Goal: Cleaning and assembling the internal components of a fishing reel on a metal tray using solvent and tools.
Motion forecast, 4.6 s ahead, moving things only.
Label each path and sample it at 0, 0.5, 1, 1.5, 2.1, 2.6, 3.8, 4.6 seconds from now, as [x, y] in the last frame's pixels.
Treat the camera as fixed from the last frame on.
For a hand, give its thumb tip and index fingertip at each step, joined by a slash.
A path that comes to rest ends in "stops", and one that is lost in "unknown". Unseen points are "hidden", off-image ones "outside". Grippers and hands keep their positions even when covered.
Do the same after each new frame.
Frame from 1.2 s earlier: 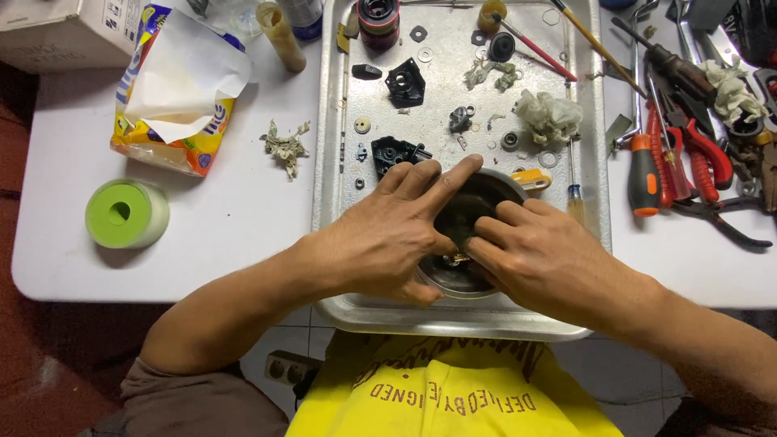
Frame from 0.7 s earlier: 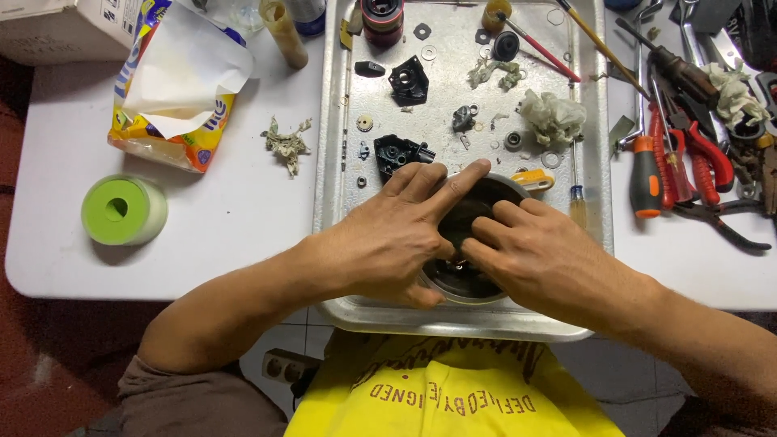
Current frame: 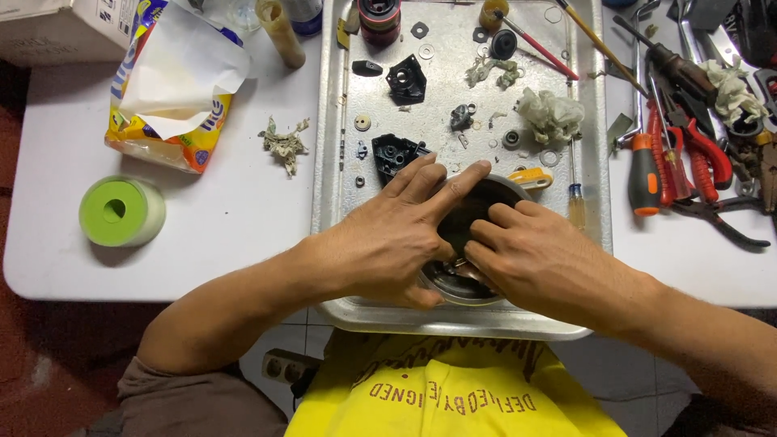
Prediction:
round metal bowl: [471, 239] [471, 240] [472, 239] [472, 240] [472, 242] [477, 254] [483, 231] [485, 230]
small shiny metal reel part: [456, 265] [454, 266] [456, 265] [454, 266] [454, 260] [456, 258] [471, 248] [477, 251]
left hand: [443, 305]/[439, 271] [442, 307]/[447, 268] [443, 307]/[445, 271] [440, 303]/[438, 268] [448, 311]/[453, 262] [443, 270]/[460, 249] [465, 239]/[466, 229] [467, 236]/[472, 252]
right hand: [467, 270]/[486, 263] [481, 266]/[480, 264] [481, 264]/[486, 264] [477, 266]/[481, 260] [485, 266]/[486, 261] [490, 269]/[485, 261] [500, 259]/[498, 253] [515, 250]/[503, 254]

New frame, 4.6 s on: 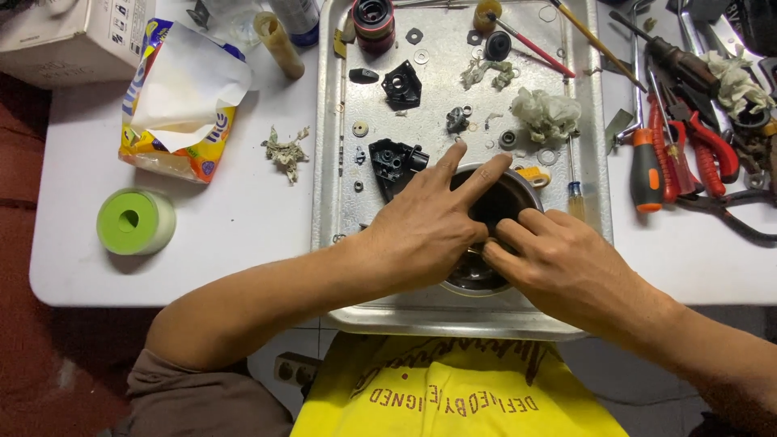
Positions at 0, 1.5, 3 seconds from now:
left hand: [463, 236]/[469, 252] [488, 253]/[462, 257] [485, 251]/[463, 251]
right hand: [512, 249]/[500, 253] [478, 269]/[507, 255] [478, 267]/[505, 255]

